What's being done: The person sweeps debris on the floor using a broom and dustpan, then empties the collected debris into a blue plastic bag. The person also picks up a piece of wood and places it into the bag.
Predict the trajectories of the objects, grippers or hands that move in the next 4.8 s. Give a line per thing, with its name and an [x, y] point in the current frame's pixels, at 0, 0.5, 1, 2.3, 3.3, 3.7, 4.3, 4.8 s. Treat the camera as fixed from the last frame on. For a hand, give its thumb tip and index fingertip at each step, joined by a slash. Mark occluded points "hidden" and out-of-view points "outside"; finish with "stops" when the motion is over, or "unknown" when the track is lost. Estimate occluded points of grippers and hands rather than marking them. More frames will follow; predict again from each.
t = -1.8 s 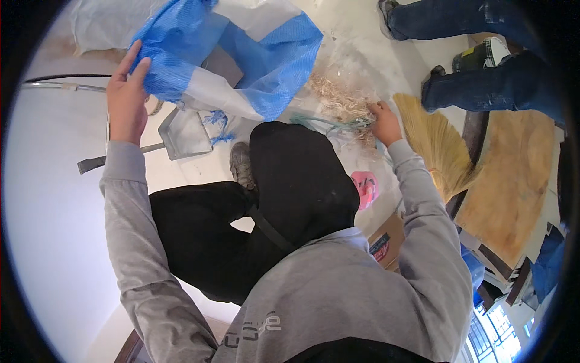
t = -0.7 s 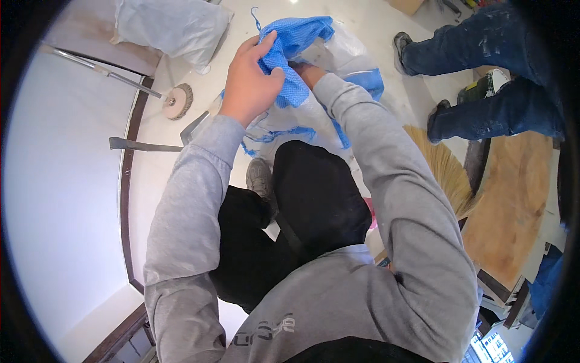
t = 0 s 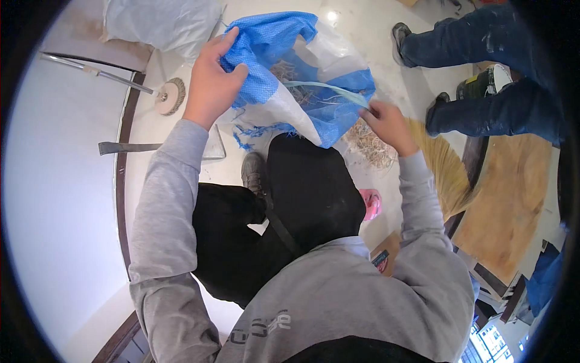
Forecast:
blue and white woven sack: [299, 80] [302, 74] [241, 68] [204, 67] [230, 76] [226, 75] [235, 72] [224, 70]
handful of shavings with green strap: [295, 82] [280, 83] [263, 85] [239, 73] [246, 88] [233, 83] [232, 81] [234, 78]
straw broom with white handle: [446, 177] [446, 177] [446, 177] [446, 177] [440, 194] [439, 182] [418, 199] [417, 175]
left hand: [242, 67]/[239, 33] [247, 64]/[244, 27] [165, 60]/[147, 39] [140, 87]/[122, 82] [160, 71]/[140, 57] [161, 71]/[143, 57] [168, 68]/[150, 53] [155, 67]/[131, 61]
right hand: [361, 117]/[366, 115] [287, 92]/[284, 84] [341, 70]/[343, 69] [314, 72]/[316, 64] [428, 237]/[446, 222] [430, 233]/[447, 219] [414, 251]/[433, 233] [424, 229]/[440, 197]

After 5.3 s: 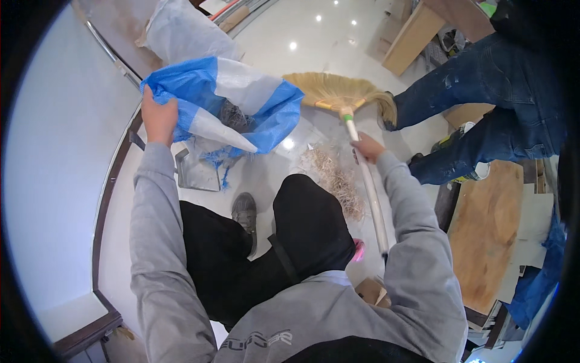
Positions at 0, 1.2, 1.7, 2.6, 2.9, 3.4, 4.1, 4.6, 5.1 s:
blue and white woven sack: [223, 107] [251, 105] [234, 100] [230, 74] [257, 86] [405, 116] [438, 255] [410, 254] [410, 254]
handful of shavings with green strap: [235, 115] [241, 86] [240, 83] [244, 59] [290, 84] hidden hidden hidden hidden
straw broom with white handle: [347, 116] [336, 147] [411, 186] [443, 179] [462, 184] [468, 256] [521, 295] [521, 292] [486, 242]
left hand: [171, 98]/[149, 86] [220, 89]/[203, 72] [190, 51]/[177, 36] [185, 33]/[181, 18] [214, 34]/[207, 17] [462, 68]/[450, 40] [475, 262]/[486, 241] [377, 235]/[383, 212] [151, 220]/[145, 201]
right hand: [351, 146]/[356, 132] [355, 210]/[361, 198] [401, 301]/[408, 276] [391, 337]/[394, 319] [393, 252]/[401, 246] [340, 352]/[353, 336] outside/[359, 360] outside [363, 334]/[373, 321]

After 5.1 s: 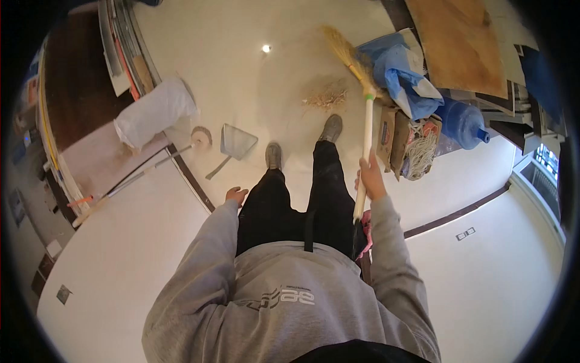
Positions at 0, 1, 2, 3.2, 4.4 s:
straw broom with white handle: [369, 98] [326, 127] [305, 151] [307, 164] [305, 155]
long-handled metal dustpan: [237, 142] [243, 134] [275, 113] [265, 121] [250, 127]
left hand: [248, 189]/[237, 186] [241, 157]/[236, 159] [299, 141]/[291, 139] [270, 146]/[264, 144] [240, 163]/[236, 164]
right hand: [361, 162]/[371, 150] [319, 160]/[322, 160] [300, 202]/[309, 193] [310, 236]/[319, 222] [318, 236]/[332, 212]

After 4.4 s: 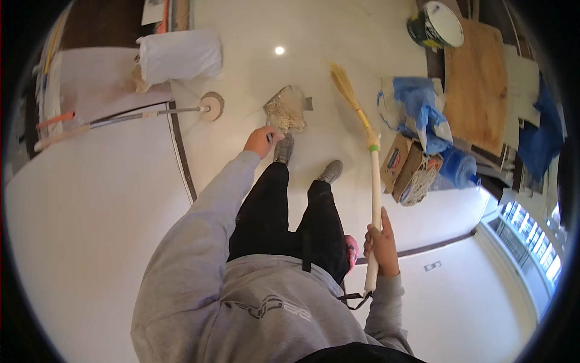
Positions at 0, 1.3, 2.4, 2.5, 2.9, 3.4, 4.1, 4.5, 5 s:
straw broom with white handle: [373, 147] [333, 171] [330, 221] [335, 214] [307, 226] [327, 244] [297, 254] [331, 253] [362, 203]
long-handled metal dustpan: [285, 109] [279, 175] [268, 207] [265, 212] [260, 211] [264, 219] [254, 221] [255, 230] [249, 233]
left hand: [283, 138]/[274, 137] [298, 192]/[293, 196] [287, 216]/[282, 213] [283, 222]/[279, 219] [285, 218]/[278, 218] [271, 234]/[265, 234] [272, 230]/[267, 229] [259, 245]/[256, 246] [247, 253]/[244, 253]
right hand: [371, 227]/[381, 207] [385, 228]/[383, 209] [365, 277]/[370, 262] [359, 272]/[365, 258] [321, 267]/[328, 253] [351, 301]/[357, 286] [333, 300]/[335, 284] [354, 309]/[363, 294] [357, 241]/[361, 233]

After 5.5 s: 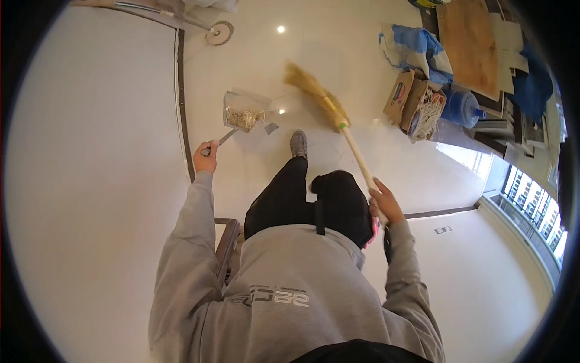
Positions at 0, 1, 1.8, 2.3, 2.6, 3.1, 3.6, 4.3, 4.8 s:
straw broom with white handle: [343, 125] [330, 165] [320, 104] [294, 101] [334, 70] [287, 68] [256, 96] [340, 27] [315, 12]
long-handled metal dustpan: [245, 111] [231, 121] [219, 125] [220, 120] [225, 123] [217, 123] [204, 129] [211, 101] [241, 29]
left hand: [217, 143]/[215, 145] [180, 149]/[183, 152] [192, 169]/[196, 170] [180, 196]/[191, 199] [191, 195]/[202, 197] [192, 200]/[202, 201] [181, 204]/[191, 207] [174, 164]/[183, 168] [184, 88]/[193, 95]
right hand: [370, 191]/[372, 179] [328, 178]/[326, 180] [354, 175]/[352, 174] [324, 123]/[323, 120] [373, 90]/[371, 89] [344, 104]/[339, 98] [287, 104]/[288, 106] [359, 52]/[360, 53] [352, 44]/[351, 44]

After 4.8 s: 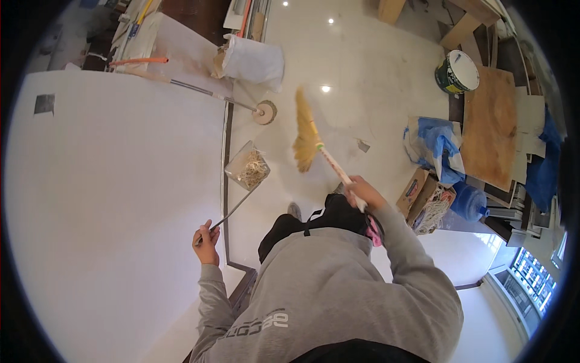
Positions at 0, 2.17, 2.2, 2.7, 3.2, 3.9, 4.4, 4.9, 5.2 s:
straw broom with white handle: [317, 145] outside outside [370, 15] [395, 56] [404, 95] [377, 141] [355, 203] [335, 166]
long-handled metal dustpan: [247, 167] [296, 8] [298, 5] outside outside [334, 19] [346, 34] [379, 64] [384, 79]
left hand: [202, 225]/[209, 229] [241, 12]/[244, 20] [245, 9]/[248, 17] outside outside outside/[279, 4] [307, 6]/[304, 11] [358, 42]/[355, 41] [365, 60]/[367, 58]
right hand: [344, 187]/[345, 183] [362, 22]/[363, 24] [361, 15]/[361, 17] [366, 33]/[364, 36] [384, 77]/[383, 81] [377, 121]/[386, 117] [326, 192]/[343, 187] [312, 191]/[316, 196] [320, 139]/[317, 142]

